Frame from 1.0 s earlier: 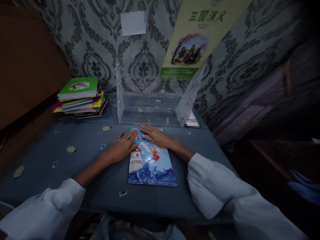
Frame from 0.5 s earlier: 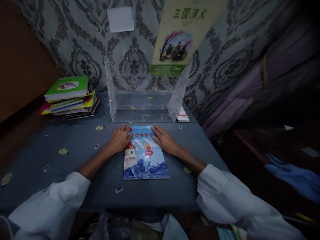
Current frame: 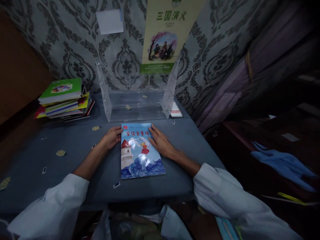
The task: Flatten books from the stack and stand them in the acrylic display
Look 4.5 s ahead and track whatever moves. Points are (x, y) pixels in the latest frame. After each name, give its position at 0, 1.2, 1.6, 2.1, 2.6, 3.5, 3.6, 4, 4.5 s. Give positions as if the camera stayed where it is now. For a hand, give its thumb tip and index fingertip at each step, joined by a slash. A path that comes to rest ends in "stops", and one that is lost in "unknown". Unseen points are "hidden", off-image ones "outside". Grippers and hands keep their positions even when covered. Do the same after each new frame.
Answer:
left hand: (125, 129)/(126, 128) (121, 171)/(130, 165) (118, 180)/(133, 162) (125, 174)/(133, 158) (125, 171)/(133, 160) (127, 147)/(131, 138) (127, 144)/(131, 135) (129, 140)/(130, 129) (131, 137)/(130, 129)
right hand: (148, 138)/(147, 128) (154, 156)/(150, 154) (158, 161)/(149, 157) (134, 166)/(125, 153) (122, 159)/(114, 151) (121, 136)/(117, 131) (121, 134)/(118, 129) (125, 137)/(123, 126) (138, 140)/(137, 129)

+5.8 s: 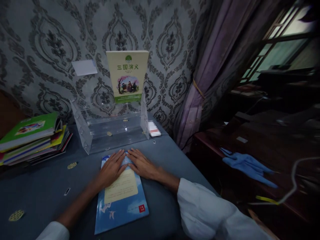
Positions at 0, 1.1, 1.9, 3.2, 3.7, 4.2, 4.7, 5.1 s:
blue fairy tale book: (121, 189) (122, 188) (123, 185) (120, 189) (121, 177) stops
left hand: (127, 165)/(128, 153) (130, 160)/(136, 151) (132, 160)/(138, 154) (133, 171)/(139, 162) (131, 161)/(136, 153) (130, 159)/(135, 152) (130, 161)/(136, 154) (132, 165)/(137, 158)
right hand: (128, 165)/(125, 155) (133, 169)/(131, 157) (137, 184)/(134, 167) (142, 222)/(135, 185) (140, 200)/(134, 175) (137, 196)/(131, 174) stops

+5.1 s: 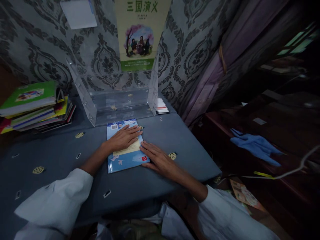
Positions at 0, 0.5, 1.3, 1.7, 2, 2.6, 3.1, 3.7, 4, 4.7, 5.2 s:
left hand: (138, 138)/(143, 133) (138, 144)/(144, 136) (139, 147)/(146, 140) (140, 150)/(147, 143) (141, 150)/(147, 143) (142, 153)/(148, 147) (143, 158)/(150, 149) (147, 167)/(149, 149) (147, 169)/(150, 149) (148, 178)/(148, 156) (142, 186)/(141, 159)
right hand: (142, 165)/(137, 148) (143, 164)/(137, 148) (144, 165)/(138, 150) (144, 165)/(140, 153) (144, 165)/(140, 155) (145, 164)/(142, 160) (145, 165)/(142, 162) (148, 164)/(141, 162) (149, 165)/(141, 164) (148, 165)/(144, 166) (148, 165)/(144, 167)

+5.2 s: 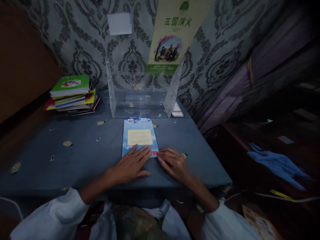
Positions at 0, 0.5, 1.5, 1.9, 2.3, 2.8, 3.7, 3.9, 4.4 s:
left hand: (151, 176)/(153, 153) (137, 172)/(140, 150) (136, 130)/(134, 121) (134, 129)/(134, 121) (135, 130)/(134, 121) (146, 156)/(148, 136) (147, 159)/(154, 154) (146, 155)/(153, 151) (137, 143)/(140, 135)
right hand: (159, 158)/(155, 158) (159, 158)/(154, 158) (152, 150)/(150, 153) (135, 132)/(134, 122) (143, 127)/(142, 119) (145, 125)/(143, 119) (151, 142)/(146, 134) (152, 148)/(147, 138) (151, 151)/(148, 139)

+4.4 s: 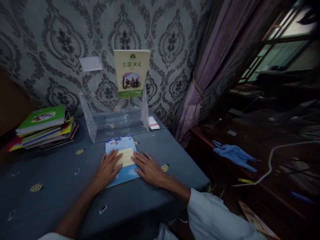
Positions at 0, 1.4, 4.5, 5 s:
blue fairy tale book: (122, 159) (131, 196) (122, 146) (120, 149)
left hand: (120, 165)/(123, 155) outside/(125, 205) unknown
right hand: (135, 169)/(130, 158) (153, 213)/(141, 198) (137, 141)/(129, 142) (137, 140)/(129, 140)

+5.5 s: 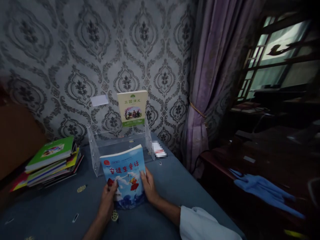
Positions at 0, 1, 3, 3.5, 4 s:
blue fairy tale book: (126, 179) (124, 93) (132, 101) (132, 108) (132, 108)

